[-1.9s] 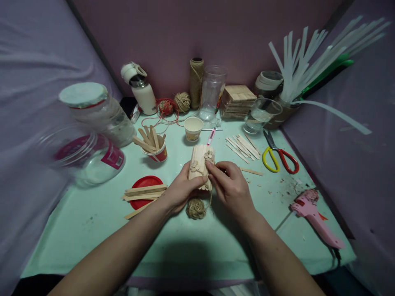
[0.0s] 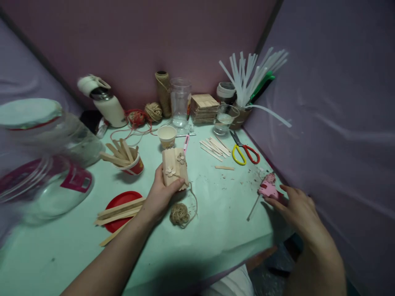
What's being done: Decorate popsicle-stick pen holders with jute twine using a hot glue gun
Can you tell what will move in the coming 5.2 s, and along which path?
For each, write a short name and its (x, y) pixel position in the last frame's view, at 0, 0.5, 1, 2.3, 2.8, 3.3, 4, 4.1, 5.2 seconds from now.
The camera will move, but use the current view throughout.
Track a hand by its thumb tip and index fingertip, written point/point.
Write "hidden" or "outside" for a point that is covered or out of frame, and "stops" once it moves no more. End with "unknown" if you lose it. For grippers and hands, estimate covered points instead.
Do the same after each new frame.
pink hot glue gun: hidden (276, 191) (239, 201) (217, 195) (218, 195) (217, 195) (221, 195) (221, 195) (240, 188)
left hand: (184, 177)/(170, 161) (184, 177)/(171, 161) (185, 179)/(172, 163) (192, 190)/(174, 161) (193, 190)/(173, 161) (193, 191)/(174, 161) (192, 190)/(170, 159) (192, 190)/(169, 160) (190, 187)/(168, 157)

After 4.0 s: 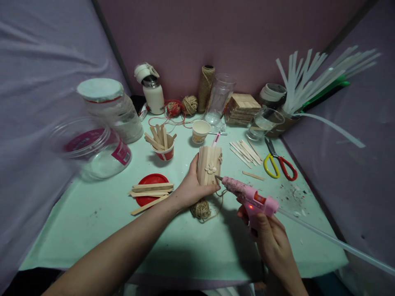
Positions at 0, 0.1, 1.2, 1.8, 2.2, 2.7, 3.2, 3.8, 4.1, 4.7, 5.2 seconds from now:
pink hot glue gun: (253, 201) (253, 202) (273, 201) (299, 211) stops
jute twine strand trailing from a small ball: (222, 194) (222, 194) (221, 194) (221, 191) (219, 179) (219, 175) (220, 176) (218, 176) stops
left hand: (222, 188)/(200, 152) (221, 187)/(200, 153) (220, 184)/(199, 150) (221, 180)/(201, 153) (219, 178)/(198, 151) (220, 181)/(197, 151) (221, 181)/(197, 151) (218, 175)/(197, 152) (217, 175)/(198, 153) stops
right hand: (254, 210)/(237, 215) (255, 210)/(237, 215) (269, 207)/(265, 206) (237, 199)/(244, 186) (224, 182)/(221, 178) (224, 174)/(223, 178) (225, 176)/(223, 180) (222, 177)/(220, 179) (222, 179)/(219, 174) stops

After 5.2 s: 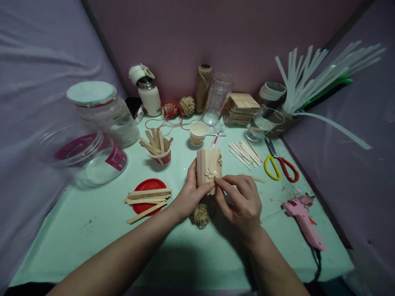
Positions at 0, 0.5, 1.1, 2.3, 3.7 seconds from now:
popsicle-stick pen holder with flowers: (209, 169) (208, 169) (210, 169) (203, 165) (201, 163)
jute twine strand trailing from a small ball: (215, 180) (215, 180) (216, 180) (213, 190) (213, 190)
left hand: (213, 180)/(198, 157) (215, 181)/(199, 155) (214, 181)/(199, 156) (206, 176)/(196, 153) (211, 181)/(197, 157)
right hand: (220, 186)/(215, 180) (219, 186)/(215, 180) (221, 186)/(217, 180) (218, 190)/(216, 193) (215, 191)/(216, 188)

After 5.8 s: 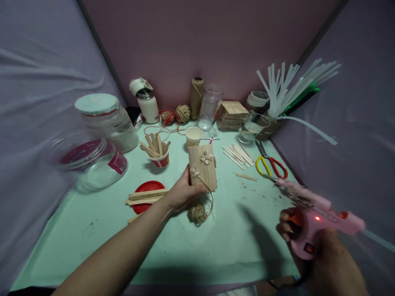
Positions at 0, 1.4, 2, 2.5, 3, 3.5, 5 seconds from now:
pink hot glue gun: (314, 216) (250, 220) (249, 218) (250, 217) (250, 217) (250, 217) hidden
left hand: (210, 189)/(203, 164) (207, 191)/(202, 164) (208, 192)/(203, 163) (209, 193)/(204, 163) (209, 193)/(203, 162) (210, 192)/(204, 162) (210, 192)/(200, 155)
right hand: (301, 228)/(275, 217) (254, 234)/(235, 226) (251, 232)/(234, 227) (253, 232)/(233, 226) (252, 232)/(234, 223) (248, 233)/(234, 224) unknown

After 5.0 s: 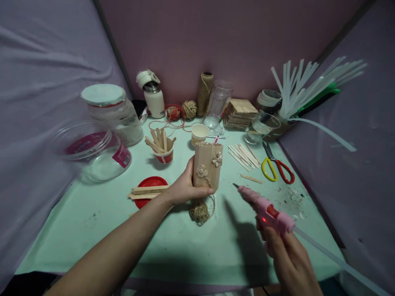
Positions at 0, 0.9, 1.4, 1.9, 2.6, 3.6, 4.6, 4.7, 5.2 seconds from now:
popsicle-stick pen holder with flowers: (207, 166) (204, 159) (205, 163) (208, 165) (208, 166) (204, 159) (209, 164) stops
jute twine strand trailing from a small ball: (214, 197) (211, 186) (215, 186) (219, 185) (216, 187) (222, 186) (216, 174) (215, 174) (208, 174)
left hand: (215, 192)/(206, 154) (209, 180)/(203, 157) (210, 182)/(203, 157) (213, 183)/(206, 161) (213, 181)/(207, 163) (211, 175)/(204, 159) (217, 186)/(208, 161) (217, 186)/(208, 161) (214, 183)/(205, 162)

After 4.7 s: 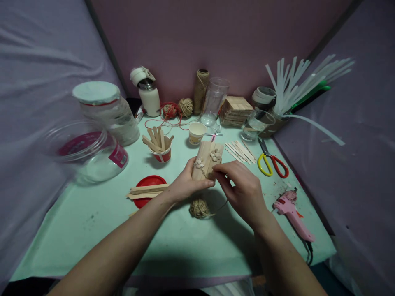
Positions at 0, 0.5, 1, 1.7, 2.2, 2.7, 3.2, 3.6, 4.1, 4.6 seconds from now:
popsicle-stick pen holder with flowers: (207, 161) (206, 159) (197, 156) (198, 157) (199, 159) (202, 159) (202, 159) (201, 157) (200, 156) (198, 157)
jute twine strand trailing from a small ball: (214, 171) (206, 172) (217, 164) (213, 170) (212, 170) (213, 165) (211, 167) (211, 167) (210, 169) (208, 171)
left hand: (215, 182)/(206, 158) (212, 180)/(203, 160) (208, 171)/(193, 156) (210, 174)/(191, 152) (211, 176)/(192, 153) (209, 170)/(204, 159) (209, 170)/(203, 160) (209, 166)/(201, 157) (207, 170)/(197, 157) (205, 170)/(193, 157)
right hand: (216, 173)/(211, 173) (210, 172)/(205, 173) (229, 157)/(226, 155) (213, 169)/(214, 166) (213, 168)/(210, 168) (213, 169)/(213, 172) (211, 171)/(205, 171) (212, 170)/(207, 169) (212, 170)/(207, 171) (210, 171)/(206, 173)

